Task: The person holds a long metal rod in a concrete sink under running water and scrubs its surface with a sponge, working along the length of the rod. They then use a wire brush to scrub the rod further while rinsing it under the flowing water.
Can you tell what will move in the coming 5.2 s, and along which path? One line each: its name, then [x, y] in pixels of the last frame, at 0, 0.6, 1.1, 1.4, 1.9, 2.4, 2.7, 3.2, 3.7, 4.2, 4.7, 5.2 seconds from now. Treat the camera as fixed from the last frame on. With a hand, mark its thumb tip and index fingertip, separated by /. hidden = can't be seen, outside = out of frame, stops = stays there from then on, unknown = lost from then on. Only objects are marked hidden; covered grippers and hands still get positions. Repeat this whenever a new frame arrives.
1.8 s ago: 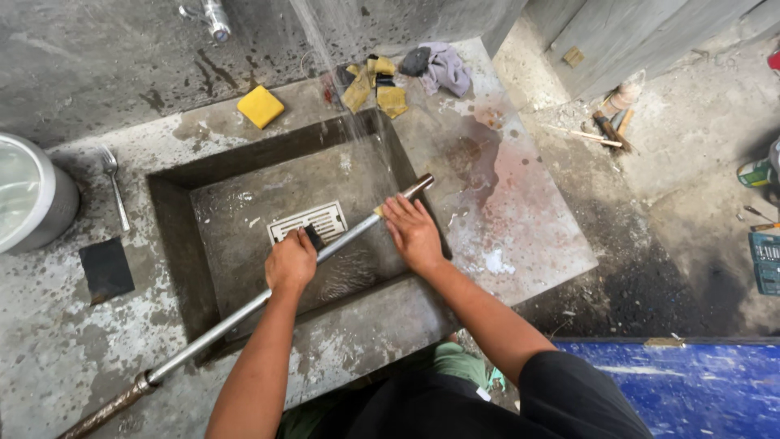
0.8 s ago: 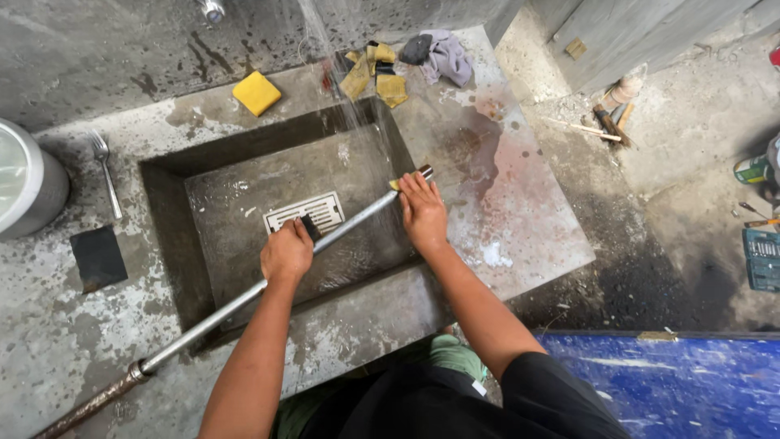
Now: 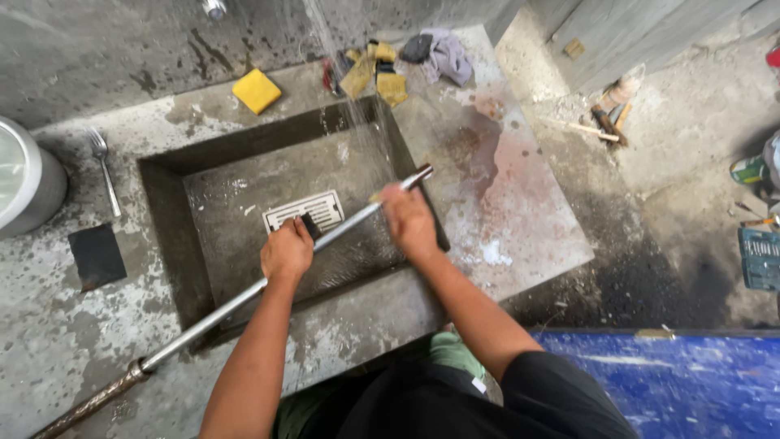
long metal rod: [233, 304] [232, 305] [231, 305] [233, 306] [234, 307] [234, 304] [235, 307] [239, 311] [245, 312] stops
yellow-backed sandpaper piece: [379, 198] [384, 191] [377, 192] [386, 183] [380, 198] [402, 175] [373, 211] [345, 233] [344, 239] [358, 233] [368, 226] [364, 225]
left hand: [298, 218]/[297, 228] [299, 218]/[297, 228] [299, 219]/[297, 230] [299, 220]/[297, 229] [301, 221]/[298, 230] [301, 219]/[298, 231] [304, 222]/[300, 232] [308, 227]/[303, 237] [313, 232]/[308, 239] stops
right hand: [389, 207]/[383, 196] [392, 201]/[384, 192] [392, 199]/[388, 185] [396, 194]/[393, 178] [371, 227]/[388, 182] [384, 204]/[414, 166] [365, 250]/[369, 211] [349, 261]/[354, 222] [345, 265]/[351, 224] [364, 258]/[369, 220] [368, 252]/[373, 214] [362, 253]/[371, 212]

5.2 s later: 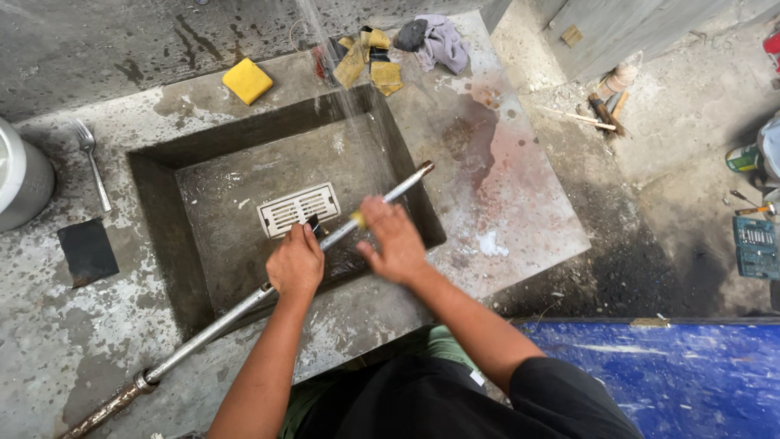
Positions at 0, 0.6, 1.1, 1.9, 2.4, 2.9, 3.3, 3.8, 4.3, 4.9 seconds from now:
yellow-backed sandpaper piece: [360, 218] [392, 194] [384, 201] [396, 182] [398, 179] [405, 169] [418, 160] [412, 163] [404, 179] [431, 155]
right hand: [358, 246]/[367, 205] [387, 214]/[396, 176] [383, 222]/[387, 185] [383, 204]/[408, 169] [383, 196]/[409, 161] [386, 187]/[417, 156] [396, 181]/[429, 153] [391, 187]/[428, 158] [385, 204]/[419, 166] [419, 173]/[439, 153]

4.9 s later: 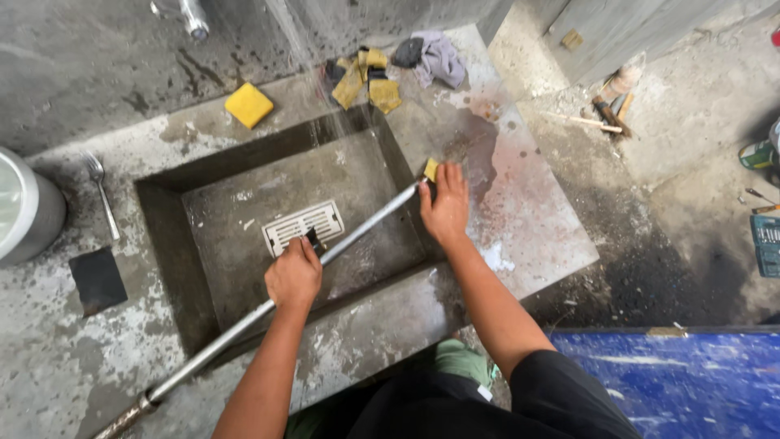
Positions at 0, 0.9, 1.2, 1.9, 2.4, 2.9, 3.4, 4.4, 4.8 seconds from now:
long metal rod: [246, 322] [225, 366] [214, 377] [203, 390] [200, 385] [201, 376] [201, 410] [226, 405] [220, 410]
yellow-backed sandpaper piece: [433, 169] [432, 211] [409, 219] [395, 211] [398, 222] [399, 207] [371, 204] [401, 209] [393, 212]
black sandpaper piece with yellow edge: [313, 238] [311, 291] [305, 298] [252, 295] [146, 354] [141, 362] stops
left hand: [306, 241]/[302, 251] [303, 284]/[300, 297] [297, 291]/[292, 305] [248, 292]/[249, 302] [140, 351]/[133, 348] [190, 383]/[159, 396] [203, 422]/[174, 432] [336, 287]/[320, 296] [345, 283]/[327, 292]
right hand: [421, 188]/[441, 167] [444, 206]/[438, 206] [417, 224]/[417, 217] [396, 213]/[391, 216] [400, 212]/[394, 216] [396, 207]/[395, 213] [367, 202]/[369, 209] [408, 211]/[404, 199] [377, 242]/[369, 223]

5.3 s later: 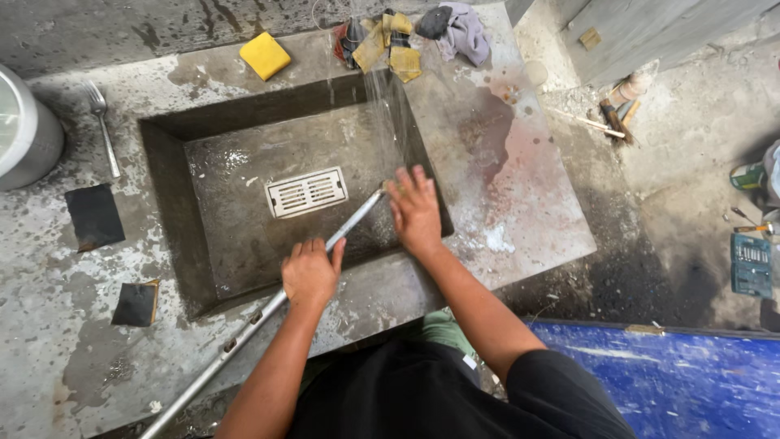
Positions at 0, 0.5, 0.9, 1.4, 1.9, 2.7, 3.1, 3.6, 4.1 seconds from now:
right hand: [391, 211]/[386, 189] [379, 215]/[370, 195] [389, 203]/[381, 185] [379, 209]/[372, 189] [384, 209]/[377, 191] [386, 201]/[382, 184] [387, 200]/[383, 183] [386, 201]/[384, 183] [390, 200]/[390, 184]

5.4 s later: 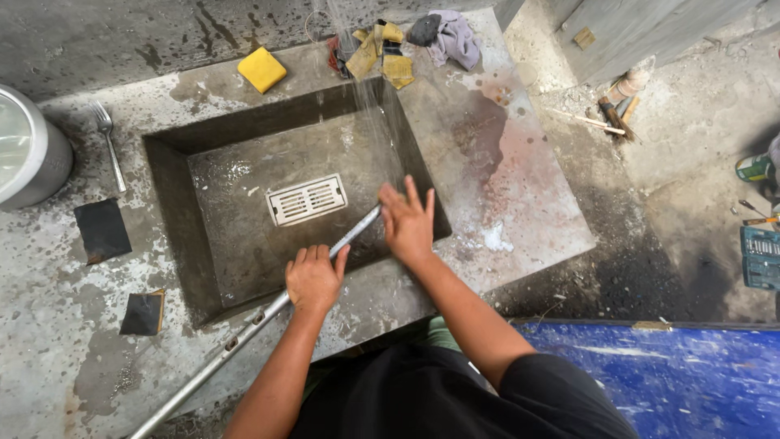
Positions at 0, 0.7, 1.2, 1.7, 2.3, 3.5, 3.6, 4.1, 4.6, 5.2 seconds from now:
right hand: [382, 213]/[378, 197] [384, 214]/[378, 198] [399, 200]/[398, 183] [387, 200]/[383, 184] [384, 206]/[381, 189] [380, 188]/[378, 178] [381, 198]/[377, 185] [381, 207]/[378, 191] [387, 214]/[385, 196] [411, 215]/[408, 203]

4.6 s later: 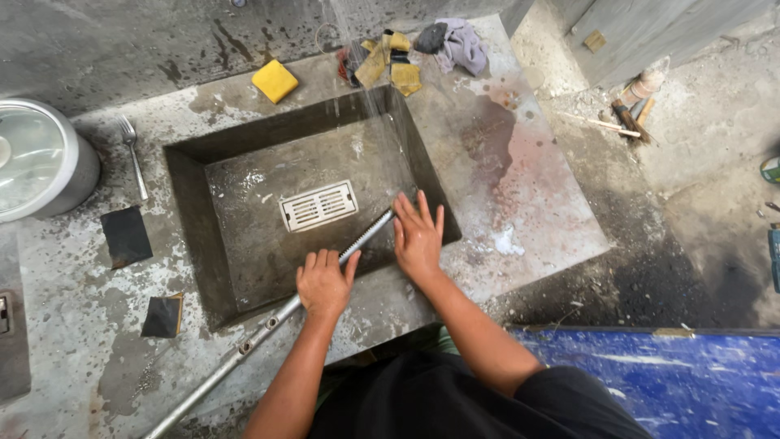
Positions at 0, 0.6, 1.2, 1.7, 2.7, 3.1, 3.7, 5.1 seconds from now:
yellow-backed sandpaper piece: hidden [415, 209] [412, 203] [397, 203] [395, 210] [381, 211] [383, 205] [378, 209]
right hand: [397, 219]/[395, 201] [421, 219]/[418, 208] [426, 193]/[406, 194] [398, 193]/[396, 203] [400, 193]/[397, 196] [390, 197]/[414, 178] [388, 200]/[386, 192] [388, 203]/[379, 184]

